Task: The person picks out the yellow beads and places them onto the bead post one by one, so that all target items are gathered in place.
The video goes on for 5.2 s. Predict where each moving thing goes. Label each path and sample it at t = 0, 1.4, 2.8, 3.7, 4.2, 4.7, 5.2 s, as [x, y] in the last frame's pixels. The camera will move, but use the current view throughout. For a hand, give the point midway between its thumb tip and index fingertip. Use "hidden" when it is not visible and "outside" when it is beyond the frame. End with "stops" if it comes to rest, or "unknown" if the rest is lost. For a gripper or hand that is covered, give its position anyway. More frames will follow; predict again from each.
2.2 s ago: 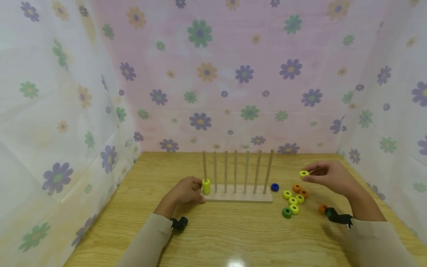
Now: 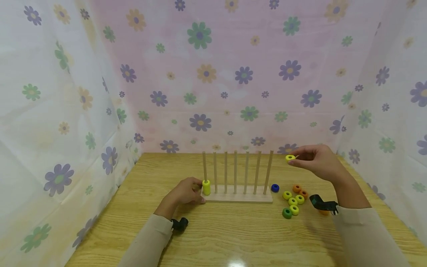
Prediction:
yellow bead: [290, 158] [278, 154] [266, 148] [256, 146] [248, 145] [241, 145] [234, 145]
right hand: [294, 160] [282, 155] [270, 149] [259, 146] [252, 145] [245, 145] [238, 146]

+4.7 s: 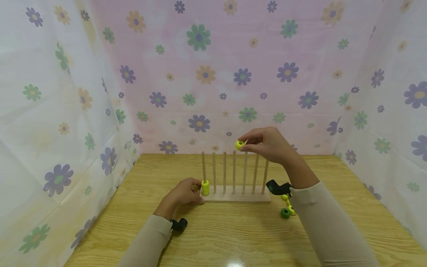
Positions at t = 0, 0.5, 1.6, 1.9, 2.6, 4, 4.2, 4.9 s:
yellow bead: [240, 145] [232, 146] [218, 148] [213, 148] [207, 149] [202, 150] [202, 151] [205, 180]
right hand: [244, 146] [237, 147] [222, 148] [218, 149] [211, 151] [208, 152] stops

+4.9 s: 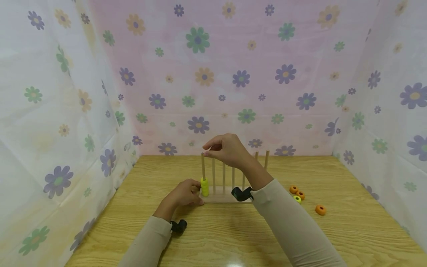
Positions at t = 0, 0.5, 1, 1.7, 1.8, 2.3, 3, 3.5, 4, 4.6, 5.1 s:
right hand: [207, 153] [208, 152] [215, 155] [231, 161] [233, 162] [245, 167] [256, 172] [264, 176] [272, 179] [282, 181] [291, 186]

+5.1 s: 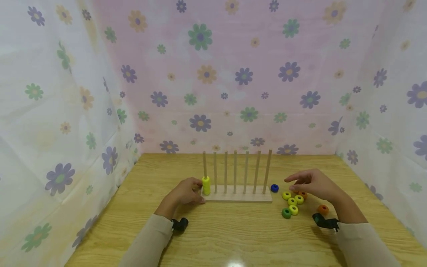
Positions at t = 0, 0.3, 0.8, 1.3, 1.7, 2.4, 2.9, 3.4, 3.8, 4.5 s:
yellow bead: [299, 200] [299, 200] [299, 200] [299, 199] [297, 198] [293, 196] [294, 196] [295, 195] [294, 194] [293, 191]
right hand: [293, 185] [298, 188] [302, 193] [304, 194] [302, 197] [296, 198] [298, 197] [299, 196] [299, 195] [298, 191]

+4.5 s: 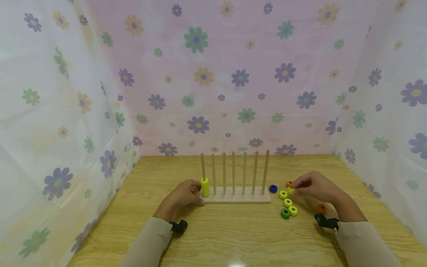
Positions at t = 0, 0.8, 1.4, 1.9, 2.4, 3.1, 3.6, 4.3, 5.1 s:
yellow bead: [291, 191] [290, 182] [287, 174] [284, 167] [280, 161] [276, 153] [272, 148] [260, 145] [236, 147]
right hand: [297, 191] [297, 183] [293, 177] [290, 170] [287, 164] [284, 155] [280, 150] [267, 148] [243, 150]

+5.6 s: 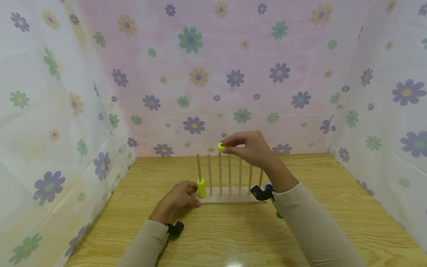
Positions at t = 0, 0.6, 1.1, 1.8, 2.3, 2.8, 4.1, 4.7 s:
yellow bead: [222, 148] [210, 149] [206, 148] [200, 150] [197, 152] [197, 153] [197, 155] [197, 160]
right hand: [226, 148] [215, 150] [211, 150] [205, 151] [202, 153] stops

